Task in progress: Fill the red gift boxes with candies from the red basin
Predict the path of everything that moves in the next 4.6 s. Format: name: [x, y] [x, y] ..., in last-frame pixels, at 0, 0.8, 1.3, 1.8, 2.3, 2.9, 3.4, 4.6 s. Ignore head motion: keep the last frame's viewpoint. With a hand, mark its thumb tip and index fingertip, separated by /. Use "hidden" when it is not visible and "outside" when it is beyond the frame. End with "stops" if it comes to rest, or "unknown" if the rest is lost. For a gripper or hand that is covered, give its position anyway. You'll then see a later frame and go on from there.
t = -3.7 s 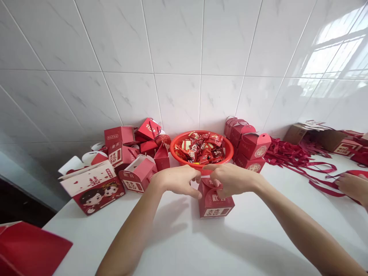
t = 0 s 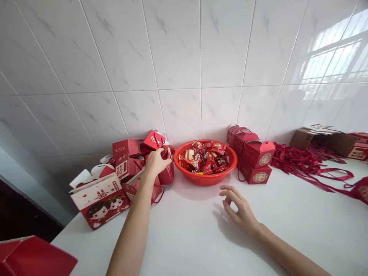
dark red floral gift box: [166, 168] [227, 185] [227, 191] stops
left hand: [168, 158]/[164, 149] [210, 189]/[214, 176] [218, 173]/[221, 174] [220, 174]/[223, 177] [224, 177]/[219, 184] [223, 193]/[224, 183] [227, 188]/[225, 186] [195, 165]/[199, 152]
right hand: [227, 199]/[221, 199] [240, 186]/[240, 178] [237, 188]/[237, 181] [234, 190]/[234, 180] [235, 191]/[235, 178] [237, 195]/[232, 182] [237, 196]/[238, 190] [246, 190]/[244, 178]

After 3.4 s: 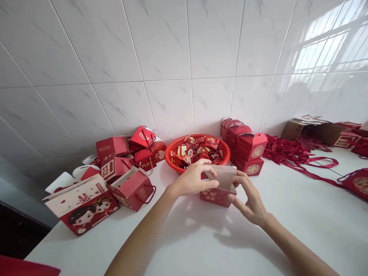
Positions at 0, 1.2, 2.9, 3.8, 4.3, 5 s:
left hand: [219, 185]/[217, 182] [187, 161]/[191, 148] [186, 148]/[184, 151] [183, 155]/[191, 152] [194, 161]/[195, 148] [192, 141]/[192, 142]
right hand: [229, 192]/[230, 186] [238, 186]/[236, 174] [239, 182]/[236, 175] [240, 182]/[236, 175] [242, 179]/[238, 173] [211, 148]/[213, 147]

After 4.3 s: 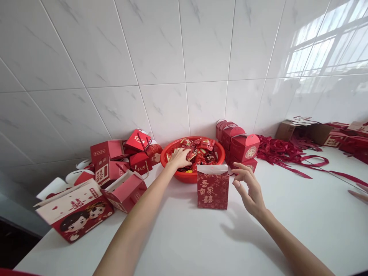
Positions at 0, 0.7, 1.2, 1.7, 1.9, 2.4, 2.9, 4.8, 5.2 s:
bunch of red and gold candy packets: hidden [193, 150] [207, 143] [208, 145] [208, 146] [203, 147] [208, 145] stops
left hand: [190, 163]/[191, 150] [188, 144]/[187, 144] [185, 154]/[190, 152] [187, 162]/[192, 151] [188, 158]/[191, 152] [195, 146]/[196, 147] [184, 157]/[190, 153] [193, 156]/[193, 160] [188, 147]/[190, 143]
right hand: [235, 180]/[232, 174] [206, 150]/[208, 149] [204, 145]/[205, 143] [206, 143]/[205, 141] [206, 142]/[205, 140] [199, 144]/[199, 143] [204, 141]/[206, 141] stops

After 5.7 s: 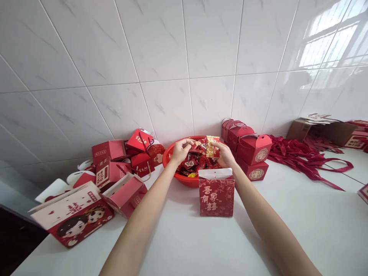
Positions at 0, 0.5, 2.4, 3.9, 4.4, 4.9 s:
left hand: [190, 145]/[193, 146] [198, 148]/[196, 149] [216, 192]/[215, 172] [216, 193]/[217, 172] [215, 192]/[214, 164] [208, 183]/[218, 175]

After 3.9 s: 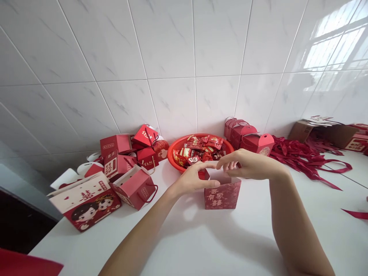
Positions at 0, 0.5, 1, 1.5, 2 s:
left hand: [220, 185]/[221, 166] [219, 185]/[218, 159] [212, 176]/[221, 169] [214, 176]/[220, 169] [210, 171]/[212, 166]
right hand: [224, 174]/[216, 173] [225, 166]/[222, 161] [225, 163]/[238, 172] [230, 175]/[237, 175] [233, 178]/[234, 185]

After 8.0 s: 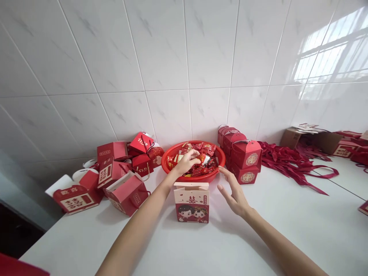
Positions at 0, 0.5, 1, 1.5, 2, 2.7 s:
bunch of red and yellow candy packets: [202, 159] [214, 175] [211, 172] [213, 175] [215, 172] [217, 175]
left hand: [200, 160]/[200, 157] [215, 173]/[217, 171] [209, 161]/[207, 167] [211, 163]/[209, 170] [211, 165]/[208, 170] [209, 162]/[209, 167]
right hand: [218, 187]/[216, 171] [219, 176]/[219, 173] [221, 175]/[222, 178] [211, 183]/[211, 183] [215, 183]/[214, 182] [218, 180]/[217, 180]

